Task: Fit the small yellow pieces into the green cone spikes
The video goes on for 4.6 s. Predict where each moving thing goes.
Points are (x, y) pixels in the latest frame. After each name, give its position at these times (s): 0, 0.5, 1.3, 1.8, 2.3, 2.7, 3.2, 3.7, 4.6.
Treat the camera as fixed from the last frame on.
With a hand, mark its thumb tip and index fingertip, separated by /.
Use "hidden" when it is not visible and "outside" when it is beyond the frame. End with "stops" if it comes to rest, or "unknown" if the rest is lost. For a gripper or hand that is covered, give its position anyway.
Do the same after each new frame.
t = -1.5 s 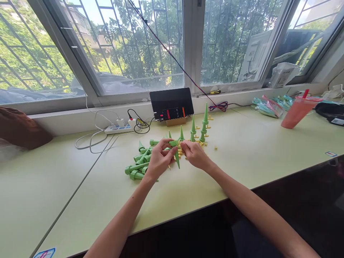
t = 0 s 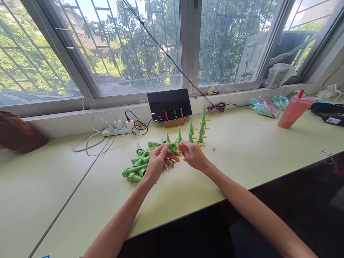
green cone spike: (173, 148) (176, 145) (178, 138) (176, 143) (173, 146) (174, 153) (174, 147) (171, 148) (174, 150)
left hand: (170, 144)/(173, 150) (176, 149)/(174, 140) (177, 147)/(179, 138) (170, 146)/(172, 156) (171, 144)/(177, 153) (176, 149)/(177, 156) (180, 152)/(180, 149) (168, 144)/(177, 162) (174, 148)/(174, 152)
right hand: (180, 144)/(185, 153) (182, 141)/(186, 150) (185, 138)/(187, 148) (183, 142)/(186, 150) (180, 145)/(180, 152) stops

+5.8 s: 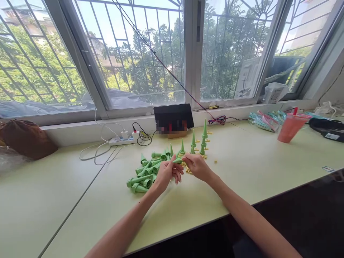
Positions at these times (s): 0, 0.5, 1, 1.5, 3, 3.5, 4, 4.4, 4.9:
green cone spike: (177, 161) (182, 165) (184, 153) (179, 161) (182, 159) (181, 166) (180, 163) (180, 157) (179, 164)
left hand: (177, 155)/(182, 171) (186, 165)/(182, 171) (180, 157)/(181, 163) (178, 158)/(183, 171) (182, 162)/(184, 157) (182, 160)/(186, 175) (185, 167)/(182, 176) (183, 163)/(182, 165) (179, 158)/(182, 170)
right hand: (184, 158)/(190, 165) (185, 156)/(191, 164) (190, 151)/(192, 160) (185, 157)/(191, 164) (187, 154)/(191, 163) (184, 158)/(188, 167) (185, 157)/(191, 165) (186, 155)/(190, 164) (183, 158)/(190, 166)

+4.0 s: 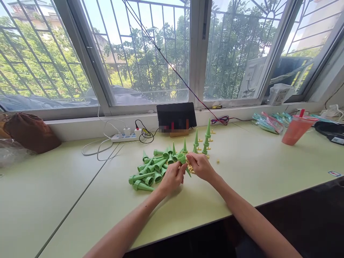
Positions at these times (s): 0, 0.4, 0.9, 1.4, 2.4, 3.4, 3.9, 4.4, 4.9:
green cone spike: (183, 161) (184, 155) (182, 162) (184, 160) (185, 164) (183, 162) (181, 173) (182, 178) (182, 178)
left hand: (187, 165)/(184, 174) (186, 161)/(184, 163) (182, 156)/(185, 168) (185, 161)/(185, 165) (186, 160)/(186, 170) (186, 161)/(181, 160) (183, 171)/(184, 168) (179, 158)/(177, 167) (181, 160)/(177, 170)
right hand: (188, 155)/(194, 164) (189, 153)/(193, 163) (186, 156)/(193, 165) (187, 155)/(193, 166) (188, 154)/(190, 165) (188, 152)/(192, 162) (193, 149)/(194, 159) (193, 150)/(194, 156) (195, 157)/(194, 160)

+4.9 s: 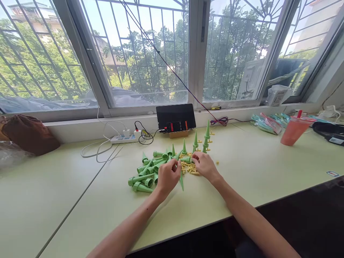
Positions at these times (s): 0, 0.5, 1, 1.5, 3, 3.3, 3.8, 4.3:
small yellow valve piece: hidden hidden hidden (191, 165) (183, 159) (181, 159) (182, 158) (184, 155)
left hand: (180, 161)/(177, 171) (181, 161)/(178, 171) (181, 162)/(178, 172) (183, 163)/(180, 172) (184, 162)/(184, 163) (182, 161)/(180, 166) (182, 161)/(182, 167) (180, 163)/(180, 161)
right hand: (195, 158)/(194, 162) (195, 161)/(195, 165) (194, 161)/(194, 165) (195, 165)/(192, 168) (186, 160)/(182, 161) (185, 160)/(181, 162) (184, 159)/(181, 158) (188, 155)/(185, 156)

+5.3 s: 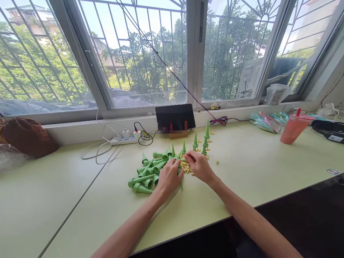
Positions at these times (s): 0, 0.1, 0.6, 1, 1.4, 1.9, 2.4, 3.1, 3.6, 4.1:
right hand: (186, 156)/(186, 162) (186, 156)/(186, 162) (185, 157)/(185, 164) (184, 158)/(185, 164) (184, 158)/(185, 164) (184, 159)/(184, 164) (184, 160)/(184, 165) (184, 160)/(184, 166) (183, 160)/(185, 166) (182, 162)/(185, 168)

